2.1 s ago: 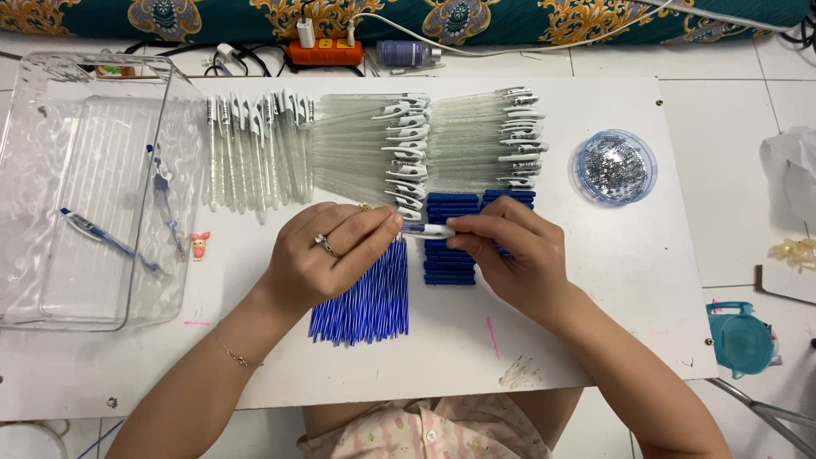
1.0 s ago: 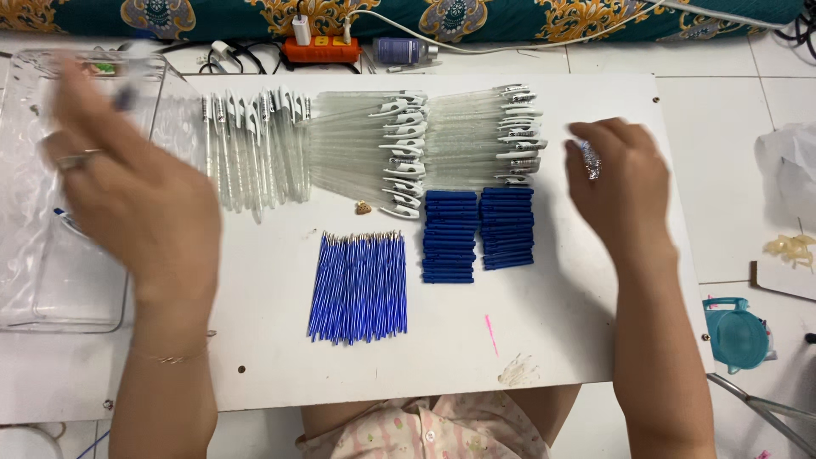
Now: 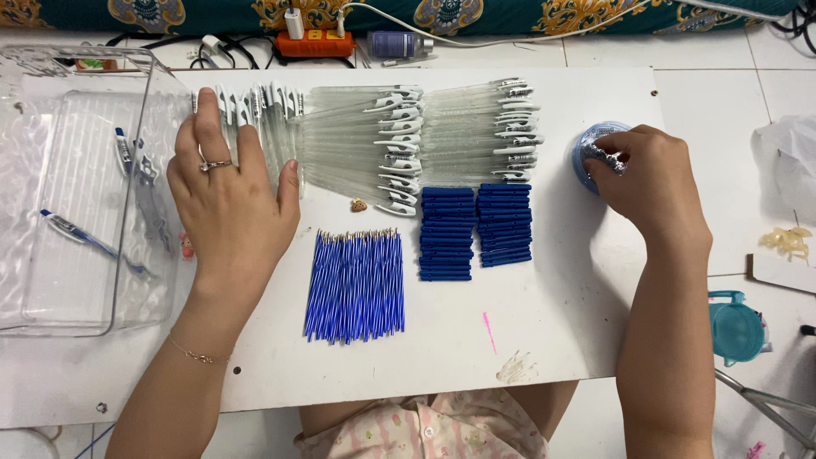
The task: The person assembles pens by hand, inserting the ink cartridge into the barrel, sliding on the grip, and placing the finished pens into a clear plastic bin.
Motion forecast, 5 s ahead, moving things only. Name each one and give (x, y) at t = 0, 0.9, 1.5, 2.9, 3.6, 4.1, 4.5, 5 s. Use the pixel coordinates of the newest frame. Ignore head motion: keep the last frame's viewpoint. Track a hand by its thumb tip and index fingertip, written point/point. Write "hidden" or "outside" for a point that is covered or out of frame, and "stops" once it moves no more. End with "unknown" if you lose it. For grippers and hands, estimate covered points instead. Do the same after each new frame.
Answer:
blue ink cartridge: hidden hidden hidden hidden (340, 202) (337, 206) (346, 218) (332, 217)
small bunch of metal springs: (615, 161) (632, 130) (353, 212) (370, 218) (374, 203) (380, 204) (385, 207) (389, 211)
left hand: (290, 160)/(246, 134) (294, 167)/(249, 136) (306, 176)/(266, 158) (326, 223)/(314, 241) (371, 218)/(369, 208) (374, 220)/(384, 218) (387, 224)/(392, 230) (380, 216)/(383, 213)
right hand: (596, 163)/(595, 147) (636, 134)/(630, 125) (355, 214)/(345, 214) (378, 202)/(379, 206) (379, 204)/(370, 199) (391, 195)/(378, 204) (399, 205)/(382, 206) (397, 210)/(385, 210)

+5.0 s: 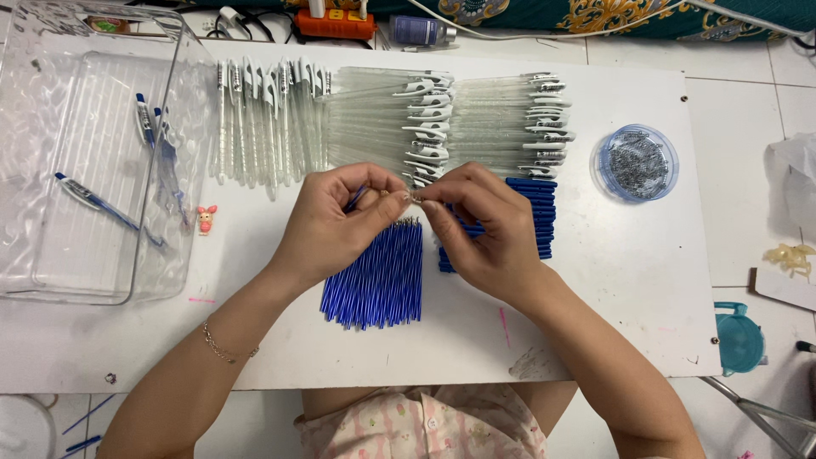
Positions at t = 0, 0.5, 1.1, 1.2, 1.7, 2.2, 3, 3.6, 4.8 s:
clear pen barrel with white clip: hidden hidden hidden hidden hidden hidden (430, 142) (444, 154) (424, 160)
blue ink cartridge: (357, 199) (319, 208) (336, 215) (338, 215) (392, 176) (457, 128) (658, 106) (591, 86) (414, 165)
small bunch of metal springs: (412, 198) (387, 207) stops
left hand: (406, 201)/(408, 198) (360, 208)/(351, 199) (381, 215)/(379, 201) (380, 218)/(382, 201) (380, 256)/(394, 170) (275, 184)/(265, 201) (374, 165)/(365, 172) (387, 176)/(383, 181) (395, 181)/(387, 182)
right hand: (428, 196)/(416, 195) (438, 182)/(427, 181) (417, 205)/(403, 204) (414, 209)/(402, 207) (398, 230)/(395, 237) (465, 158)/(458, 156) (584, 121)/(582, 116) (512, 160)/(532, 107) (483, 284)/(476, 281)

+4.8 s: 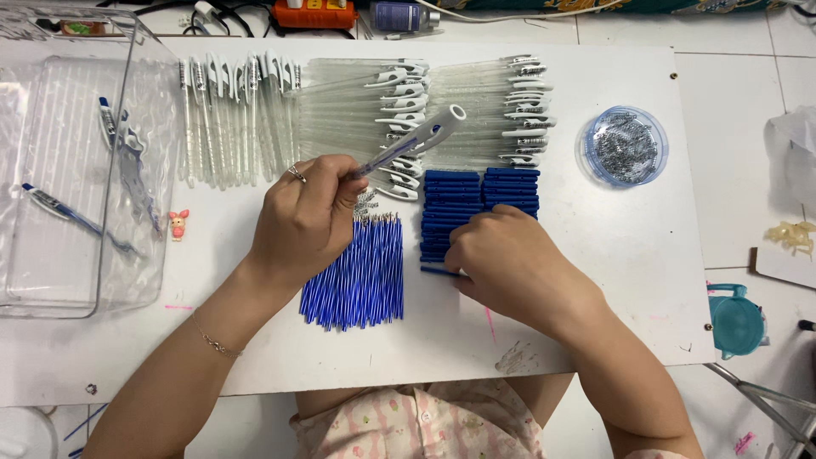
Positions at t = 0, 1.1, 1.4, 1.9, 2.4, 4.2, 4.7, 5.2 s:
clear pen barrel with white clip: (393, 153) (398, 155) (391, 159) (381, 160) (392, 170) (121, 202) stops
blue ink cartridge: (383, 159) (380, 158) (373, 158) (361, 160) (368, 172) hidden hidden hidden
dark blue plastic pen plunger: (445, 272) (506, 148) (482, 164) (477, 168) (443, 179) hidden hidden hidden
white folding table: (344, 213) (344, 213) (344, 213) (344, 213) (344, 213) hidden hidden (360, 222)
left hand: (363, 176)/(355, 178) (329, 153)/(335, 159) (310, 140)/(315, 156) (295, 143)/(294, 151) (316, 161)/(320, 161) unknown
right hand: (464, 278)/(457, 276) (567, 128)/(534, 145) (533, 148)/(503, 168) (528, 151)/(504, 158) (481, 175)/(485, 166) unknown

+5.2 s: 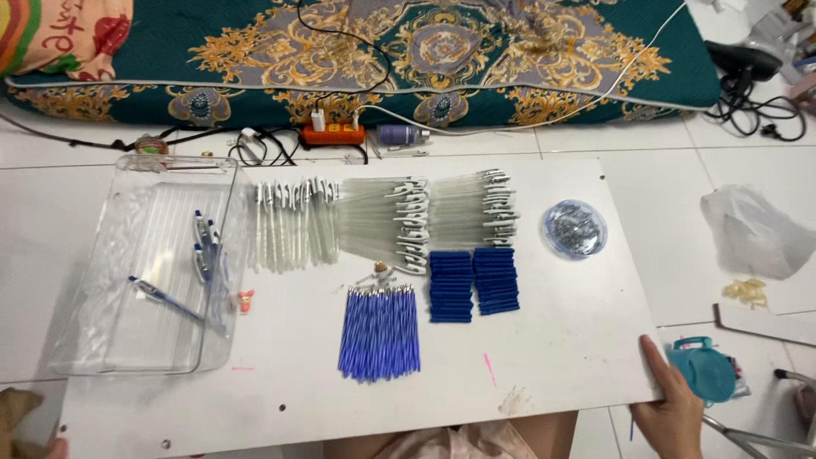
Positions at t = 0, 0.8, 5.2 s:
white folding table: (372, 293) (365, 294) (385, 283)
right hand: (633, 391)/(648, 338) (652, 389)/(656, 345) unknown

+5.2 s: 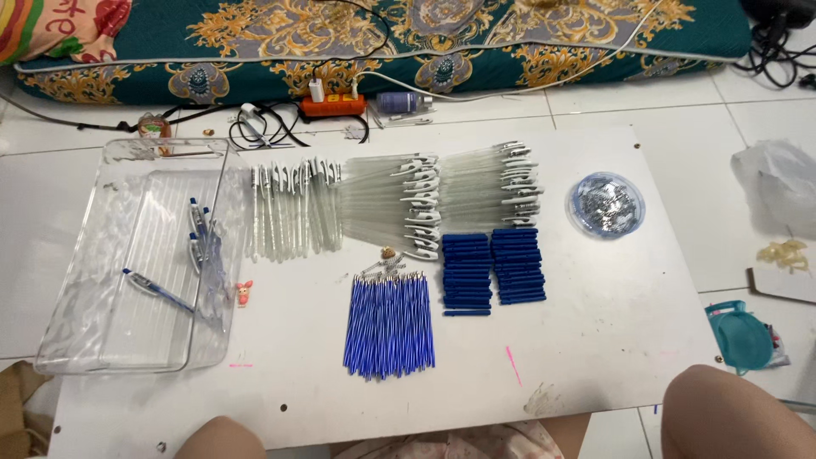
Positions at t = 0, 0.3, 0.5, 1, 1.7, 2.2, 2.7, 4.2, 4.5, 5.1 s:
blue ink cartridge: hidden hidden hidden hidden hidden hidden hidden (454, 271) (446, 254) (451, 250)
small metal spring: hidden hidden hidden hidden hidden (377, 241) (381, 242) (412, 264) (407, 277) (414, 274)

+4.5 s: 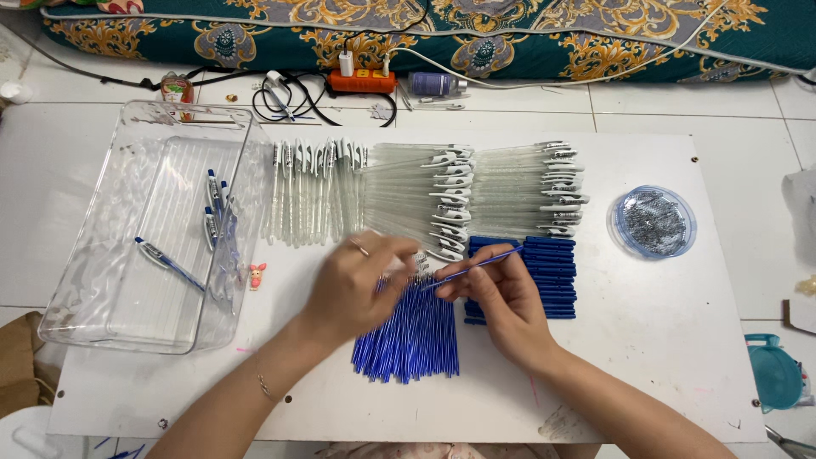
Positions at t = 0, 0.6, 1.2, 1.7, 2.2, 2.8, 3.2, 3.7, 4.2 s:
blue ink cartridge: (474, 266) (480, 261) (522, 239) (553, 237) (547, 248) (396, 247) (403, 247) (419, 249) (425, 257)
clear pen barrel with white clip: hidden hidden hidden (421, 268) (425, 270) (402, 244) (408, 245) (422, 249) (427, 257)
dark blue plastic pen plunger: (490, 322) (490, 322) (490, 322) (490, 322) (490, 322) (488, 325) (489, 343) (511, 253) (510, 263)
small metal spring: (430, 286) (437, 283) (473, 254) (492, 248) (491, 259) hidden hidden hidden hidden
left hand: (414, 265)/(418, 253) (322, 210)/(311, 216) (349, 216)/(338, 220) (404, 282)/(393, 270) (407, 284)/(397, 275) (389, 258)/(394, 249) (393, 254)/(402, 243) (391, 244)/(416, 239) (408, 251)/(425, 248)
right hand: (477, 273)/(467, 265) (486, 263)/(478, 255) (523, 244)/(519, 235) (558, 241)/(556, 233) (545, 253)/(544, 246) (499, 329)/(499, 327) (493, 343)/(497, 342) (526, 270)/(516, 258) (531, 266)/(526, 261)

